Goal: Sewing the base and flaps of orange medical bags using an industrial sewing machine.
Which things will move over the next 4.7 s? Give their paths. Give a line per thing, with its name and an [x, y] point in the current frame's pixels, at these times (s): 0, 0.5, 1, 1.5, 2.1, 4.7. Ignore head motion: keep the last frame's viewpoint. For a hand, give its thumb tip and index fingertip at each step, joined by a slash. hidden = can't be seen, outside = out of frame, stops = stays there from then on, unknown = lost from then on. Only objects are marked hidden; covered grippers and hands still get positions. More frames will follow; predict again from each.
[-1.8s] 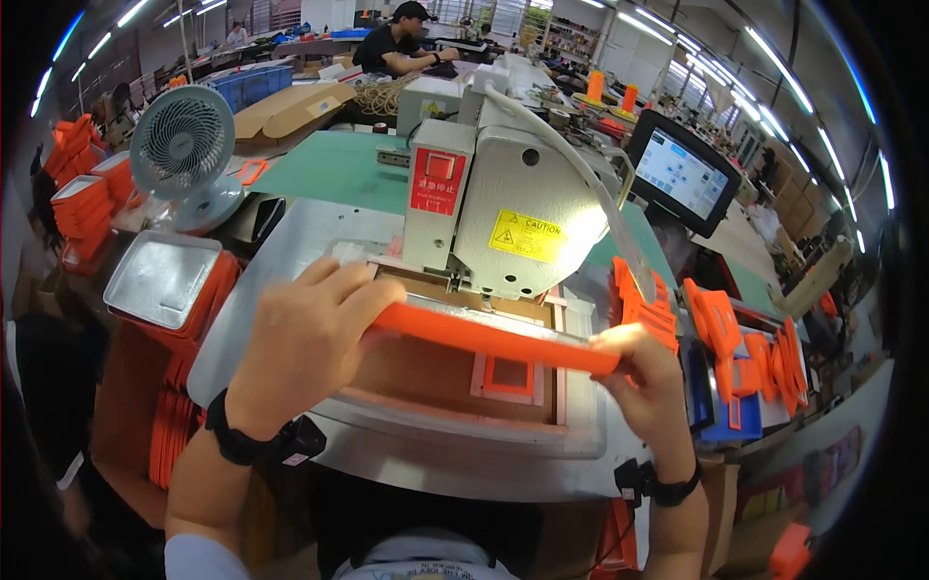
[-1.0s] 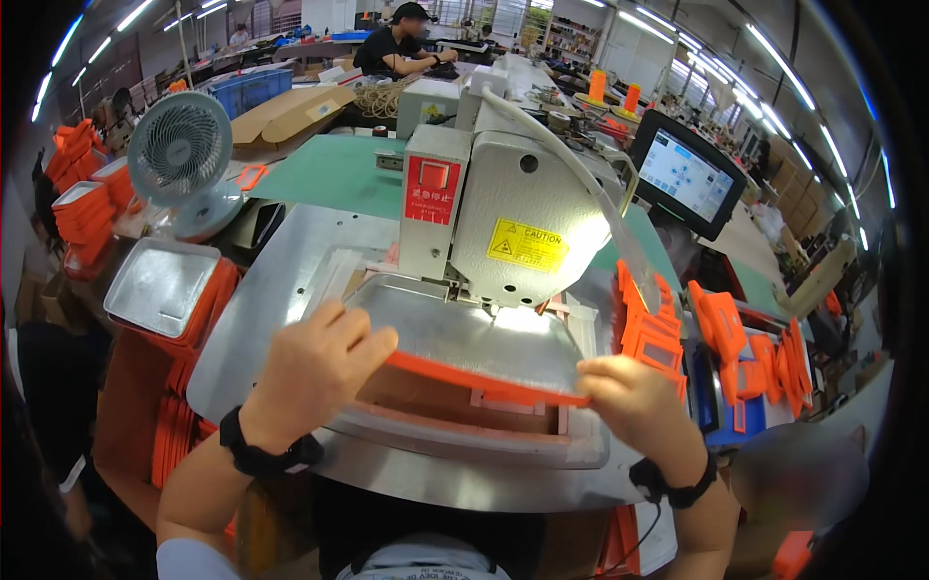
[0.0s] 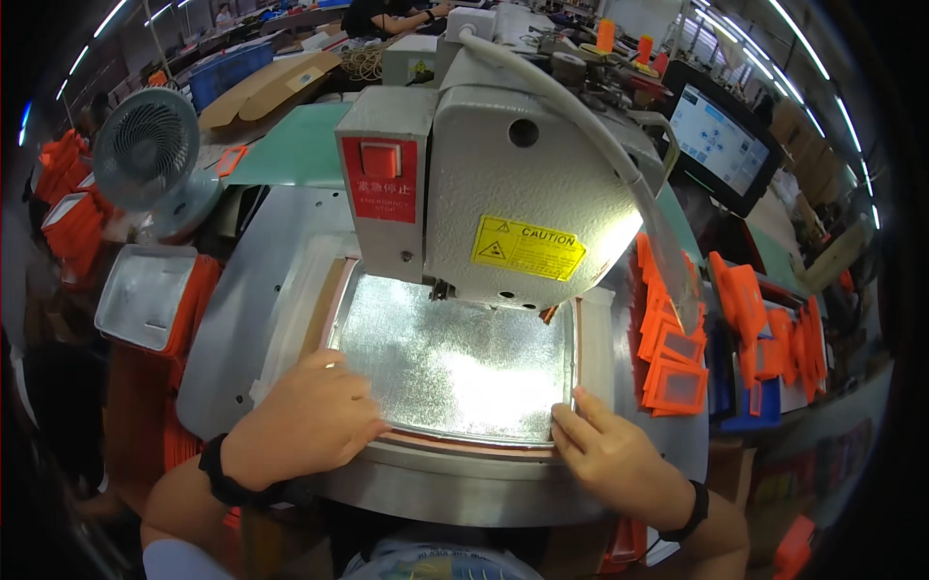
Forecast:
orange first-aid case shell with silver lining: [453, 360] [464, 360] [460, 359] [457, 357] [482, 357] [452, 371]
left hand: [376, 428]/[373, 419] [431, 412]/[448, 332] [433, 408]/[469, 334] [446, 444]/[470, 370] [435, 447]/[464, 368] [451, 451]/[483, 383]
right hand: [573, 456]/[564, 424] [570, 452]/[565, 426] [569, 454]/[566, 427] [566, 456]/[569, 431] [578, 358]/[569, 325] [564, 446]/[577, 333]

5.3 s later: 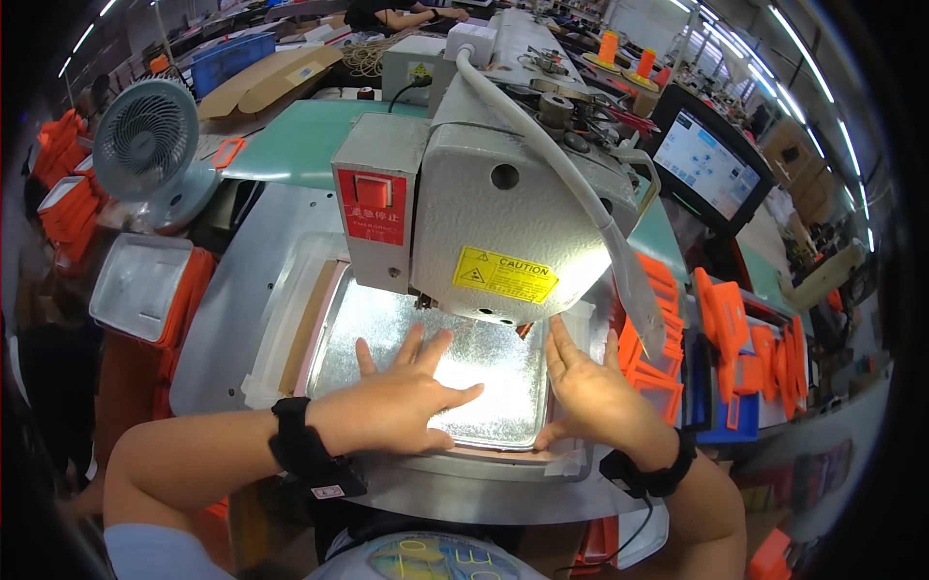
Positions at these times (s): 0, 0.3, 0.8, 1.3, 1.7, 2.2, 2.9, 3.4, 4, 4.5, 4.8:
orange first-aid case shell with silver lining: [433, 365] [432, 368] [428, 368] [426, 365] [413, 363] [396, 351] [414, 345] [449, 343] [474, 354] [462, 345] [439, 377]
left hand: [445, 448]/[477, 393] [443, 449]/[473, 394] [440, 449]/[472, 394] [444, 446]/[471, 394] [421, 445]/[455, 391] [396, 433]/[431, 382] [407, 376]/[422, 337] [429, 356]/[422, 327] [461, 365]/[459, 340] [453, 362]/[448, 323] [446, 445]/[440, 355]
right hand: [540, 450]/[557, 337] [535, 450]/[554, 337] [534, 453]/[552, 337] [543, 448]/[554, 336] [522, 448]/[539, 342] [496, 441]/[518, 334] [499, 385]/[496, 317] [539, 343]/[516, 278] [560, 334]/[551, 318] [540, 372]/[543, 283] [535, 456]/[556, 346]

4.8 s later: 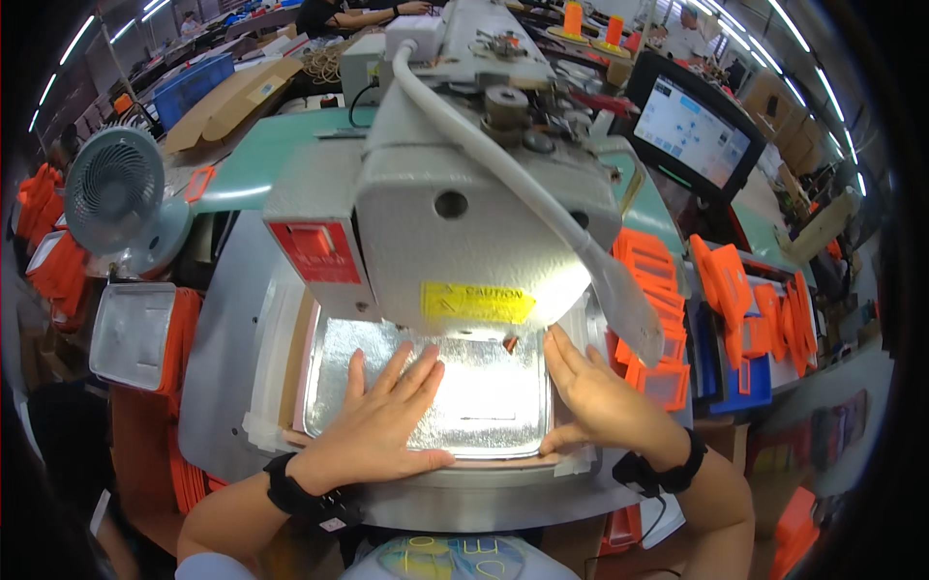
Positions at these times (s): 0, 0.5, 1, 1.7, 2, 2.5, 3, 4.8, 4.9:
orange first-aid case shell with silver lining: [433, 389] [426, 389] [349, 389] [491, 321] [431, 390] [430, 378] [424, 375] [240, 368] [248, 363]
left hand: [448, 456]/[432, 366] [442, 464]/[447, 410] [453, 475]/[457, 437] [457, 469]/[453, 443] [433, 434]/[427, 402] [310, 396]/[300, 369] [305, 389]/[307, 383] [182, 434]/[170, 400] [187, 429]/[174, 396]
right hand: [540, 457]/[551, 341] [539, 452]/[546, 335] [538, 458]/[543, 349] [535, 455]/[547, 345] [535, 456]/[534, 353] [534, 423]/[549, 323] [538, 405]/[549, 323] [501, 404]/[503, 402] [511, 389]/[513, 389]

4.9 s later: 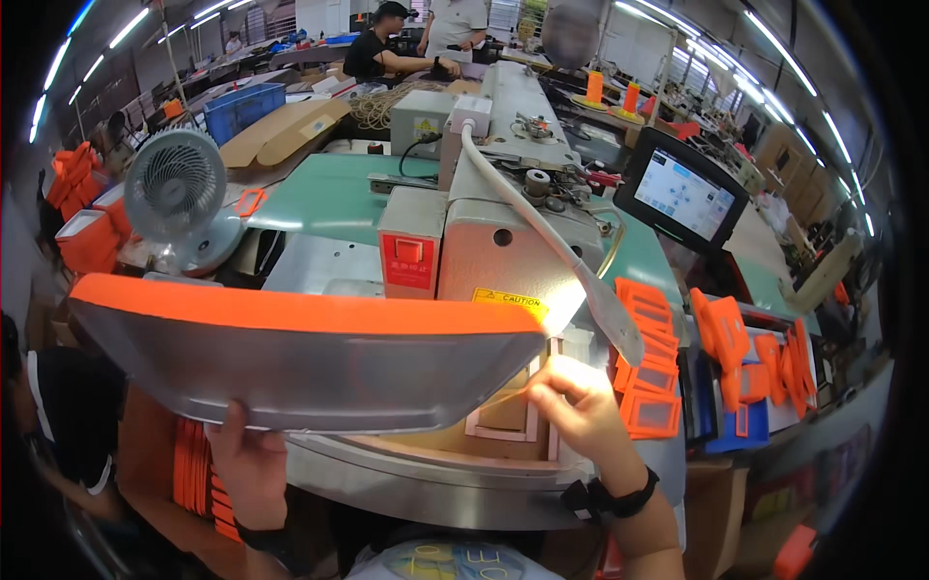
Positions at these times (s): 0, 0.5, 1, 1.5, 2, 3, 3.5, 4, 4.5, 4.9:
orange first-aid case shell with silver lining: [302, 357] [350, 315] [308, 329] [259, 356] [271, 332] [297, 327] [303, 321] [298, 323] [293, 326] [303, 338]
red-handled thread snips: [601, 177] [601, 177] [601, 177] [601, 177] [601, 177] [601, 177] [601, 177] [601, 170] [601, 165] [505, 286]
left hand: [232, 403]/[223, 373] [279, 374]/[268, 358] [254, 392]/[246, 380] [354, 481]/[317, 401] [305, 432]/[299, 386] [337, 443]/[324, 399] [353, 449]/[343, 414] [333, 444]/[314, 399] [313, 430]/[294, 386] [322, 431]/[311, 390]
right hand: [529, 397]/[530, 398] [545, 345]/[541, 354] [427, 443]/[415, 401] [376, 424]/[367, 355] [356, 454]/[340, 387] [370, 416]/[373, 405] [379, 415]/[385, 413] [384, 441]/[382, 432] [606, 167]/[595, 158] [711, 193]/[702, 184]

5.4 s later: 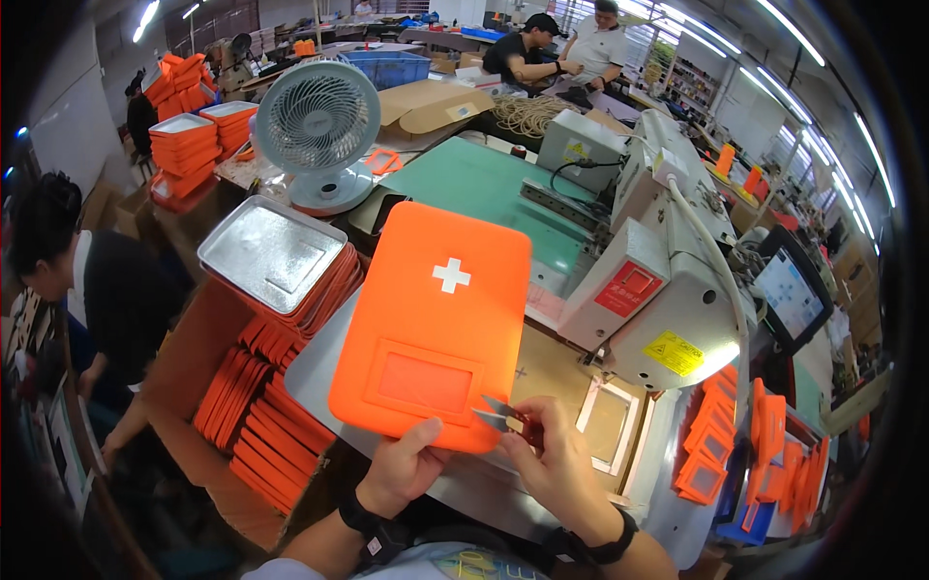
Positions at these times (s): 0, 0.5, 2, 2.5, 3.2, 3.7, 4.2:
red-handled thread snips: [507, 419] [516, 411] [523, 410] [516, 414] [514, 412] [513, 415] [521, 415]
right hand: [505, 439]/[521, 416] [517, 425]/[529, 406] [515, 425]/[528, 410] [518, 427]/[530, 411] [516, 427]/[528, 410] [516, 426]/[524, 412] [524, 427]/[532, 412]

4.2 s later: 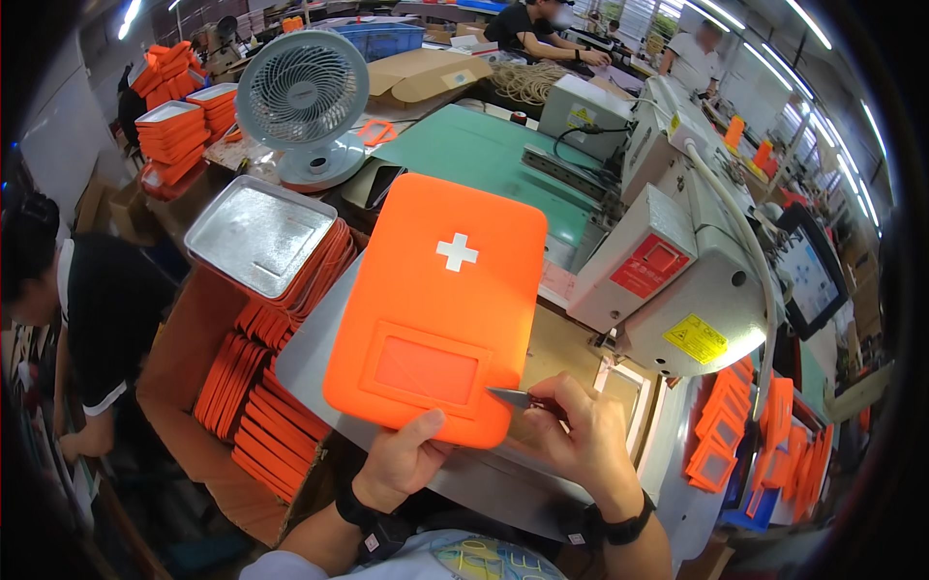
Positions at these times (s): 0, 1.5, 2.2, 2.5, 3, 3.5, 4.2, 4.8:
orange first-aid case shell with silver lining: [440, 307] [434, 306] [410, 392] [435, 418] [440, 441] stops
red-handled thread snips: [527, 402] [528, 398] [527, 399] [544, 400] [582, 415] [592, 461] [523, 462] [526, 456]
left hand: [435, 417]/[439, 370] [438, 418]/[438, 369] [419, 568]/[462, 526] [418, 523]/[445, 508] [485, 436]/[488, 431] [487, 448]/[491, 447] [489, 433]/[493, 430] [493, 433]/[494, 428]
right hand: [530, 414]/[539, 398] [518, 420]/[536, 397] [511, 417]/[498, 397] [529, 409]/[517, 387] [582, 434]/[590, 409] [589, 483]/[603, 459] [527, 488]/[542, 461] [531, 479]/[544, 462]

